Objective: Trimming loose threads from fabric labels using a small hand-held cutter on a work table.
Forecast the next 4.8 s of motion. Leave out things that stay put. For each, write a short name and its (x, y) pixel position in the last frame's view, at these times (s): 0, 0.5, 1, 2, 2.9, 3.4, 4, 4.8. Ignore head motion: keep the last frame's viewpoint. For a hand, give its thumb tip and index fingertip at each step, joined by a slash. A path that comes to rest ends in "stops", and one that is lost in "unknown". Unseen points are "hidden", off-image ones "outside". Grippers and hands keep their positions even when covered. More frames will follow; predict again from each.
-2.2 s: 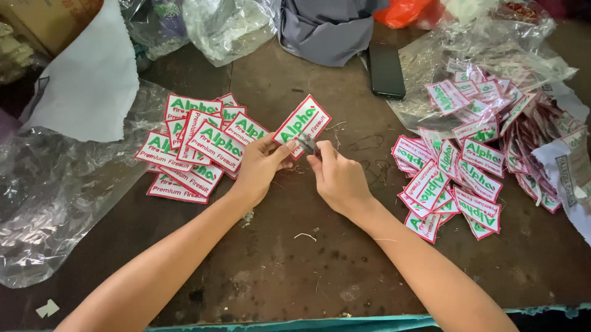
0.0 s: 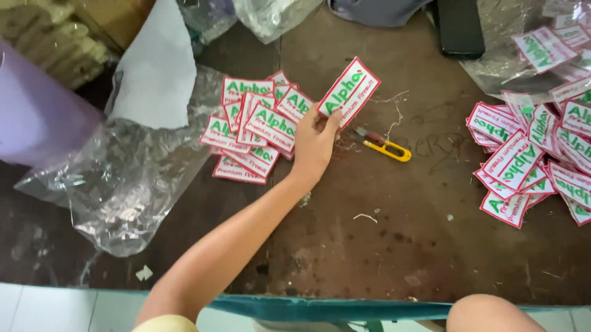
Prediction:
white Alpha fabric label with red border: (348, 93) (355, 91) (352, 99) (351, 108) (359, 113) (360, 111) (356, 111) (353, 112)
yellow-handled thread snips: (383, 146) (383, 146) (383, 146) (378, 122) (365, 129) (368, 122) (365, 125) (373, 120)
left hand: (338, 112)/(339, 113) (342, 112)/(340, 108) (340, 115)/(340, 115) (330, 120)/(335, 113) (343, 123)/(345, 114) (348, 123)/(351, 110) (349, 121)/(351, 110) (338, 117)/(341, 107)

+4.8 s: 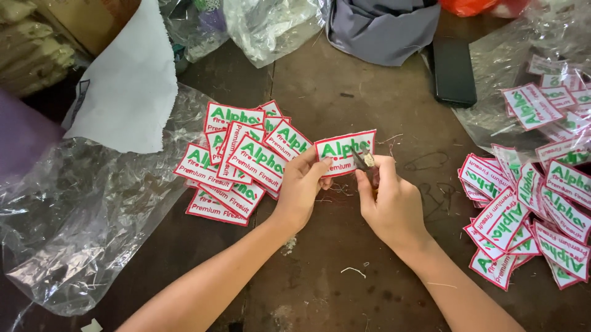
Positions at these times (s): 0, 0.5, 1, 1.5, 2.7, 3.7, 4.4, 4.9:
white Alpha fabric label with red border: (345, 153) (344, 153) (342, 158) (339, 155) (282, 139) stops
white Alpha fabric label with red border: (484, 178) (484, 178) (484, 178) (484, 178) (484, 178) (499, 194) (332, 131) (324, 133)
yellow-handled thread snips: (367, 167) (368, 166) (367, 169) (389, 152) (400, 143) (390, 151) (406, 141) (387, 144)
left hand: (330, 160)/(333, 147) (333, 163)/(333, 147) (334, 162)/(334, 157) (328, 156)/(328, 166) (473, 206)/(497, 201) (499, 180)/(495, 176) (354, 147)/(343, 138) (342, 150)/(335, 147)
right hand: (360, 173)/(369, 169) (361, 175)/(370, 170) (360, 178)/(368, 170) (387, 164)/(385, 164) (401, 148)/(401, 154) (376, 152)/(381, 152) (400, 148)/(391, 151) (379, 154)/(388, 137)

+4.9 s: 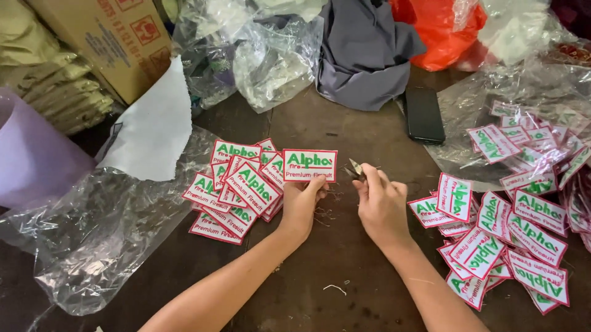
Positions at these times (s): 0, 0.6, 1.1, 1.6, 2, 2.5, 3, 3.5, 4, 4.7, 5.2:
white Alpha fabric label with red border: (309, 165) (313, 169) (316, 172) (312, 168) (307, 163) (312, 165) (314, 159) (317, 155) stops
yellow-handled thread snips: (357, 172) (347, 177) (348, 177) (350, 176) (347, 178) (347, 182) (347, 180) (345, 181) (350, 178) (346, 183) (343, 185)
left hand: (324, 179)/(318, 176) (322, 186)/(315, 172) (321, 191)/(313, 172) (320, 185)/(316, 173) (321, 175)/(316, 168) (325, 177)/(319, 169) (322, 176)/(318, 166) (322, 171)/(318, 162) (319, 169)/(316, 160) (321, 171)/(314, 158) (320, 169)/(316, 162)
right hand: (354, 182)/(361, 168) (349, 186)/(351, 172) (353, 186)/(351, 175) (354, 185)/(354, 175) (351, 187)/(353, 176) (352, 189)/(354, 176) (349, 189)/(351, 178) (351, 187)/(351, 181) (354, 186)/(355, 179) (349, 190)/(349, 182) (349, 189)/(350, 189)

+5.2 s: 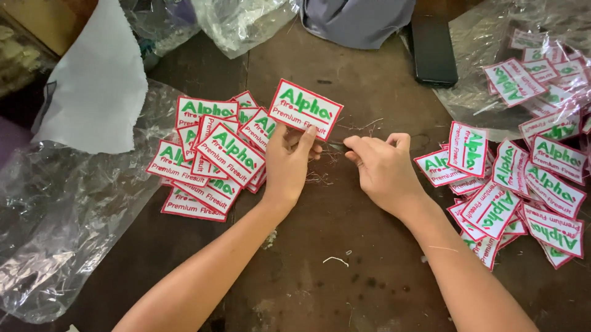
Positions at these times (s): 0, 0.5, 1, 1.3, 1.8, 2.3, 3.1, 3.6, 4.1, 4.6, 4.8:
white Alpha fabric label with red border: (306, 110) (307, 107) (305, 110) (308, 116) (310, 118) (307, 119) (311, 122) (310, 122) (320, 127) (333, 144) (333, 140)
yellow-handled thread snips: (340, 147) (343, 144) (350, 137) (347, 138) (350, 137) (359, 130) (351, 137) (347, 142) (361, 133) (366, 144) (354, 144)
left hand: (311, 129)/(306, 120) (311, 130)/(303, 116) (314, 129)/(309, 120) (320, 130)/(313, 121) (324, 135)/(320, 125) (319, 136)/(310, 122) (325, 144)/(313, 126) (324, 143)/(315, 129) (337, 147)/(326, 130) (321, 137)/(325, 147) (324, 133)/(328, 133)
right hand: (348, 151)/(348, 150) (346, 152)/(348, 143) (349, 148)/(355, 138) (347, 149)/(355, 135) (349, 149)/(357, 139) (356, 144)/(365, 134) (349, 148)/(358, 134) (347, 152)/(353, 141) (357, 143)/(360, 138) (355, 148)/(371, 136) (348, 154)/(363, 145)

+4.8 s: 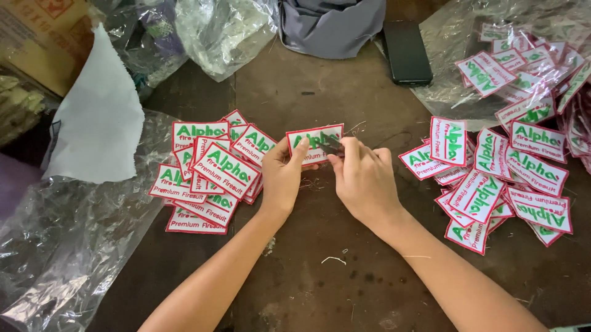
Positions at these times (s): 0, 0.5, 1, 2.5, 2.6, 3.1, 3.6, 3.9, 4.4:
white Alpha fabric label with red border: (316, 145) (319, 145) (324, 151) (321, 130) (321, 129) (325, 130) (329, 136) (329, 135) (324, 131)
left hand: (306, 139)/(310, 139) (311, 144)/(312, 141) (320, 150)/(320, 147) (296, 131)/(312, 133) (300, 134)/(310, 131) (301, 134)/(309, 132) (306, 137)/(313, 139) (306, 137)/(313, 137) (306, 136)/(308, 129)
right hand: (330, 157)/(343, 146) (334, 152)/(351, 142) (345, 144)/(349, 141) (327, 156)/(336, 146) stops

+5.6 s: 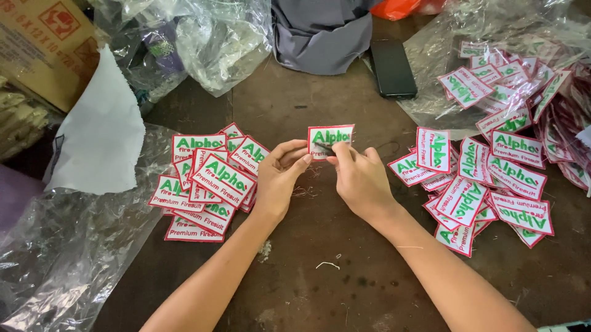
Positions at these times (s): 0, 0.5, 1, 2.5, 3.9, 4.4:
white Alpha fabric label with red border: (330, 142) (324, 139) (330, 143) (300, 136) (309, 139) (309, 139)

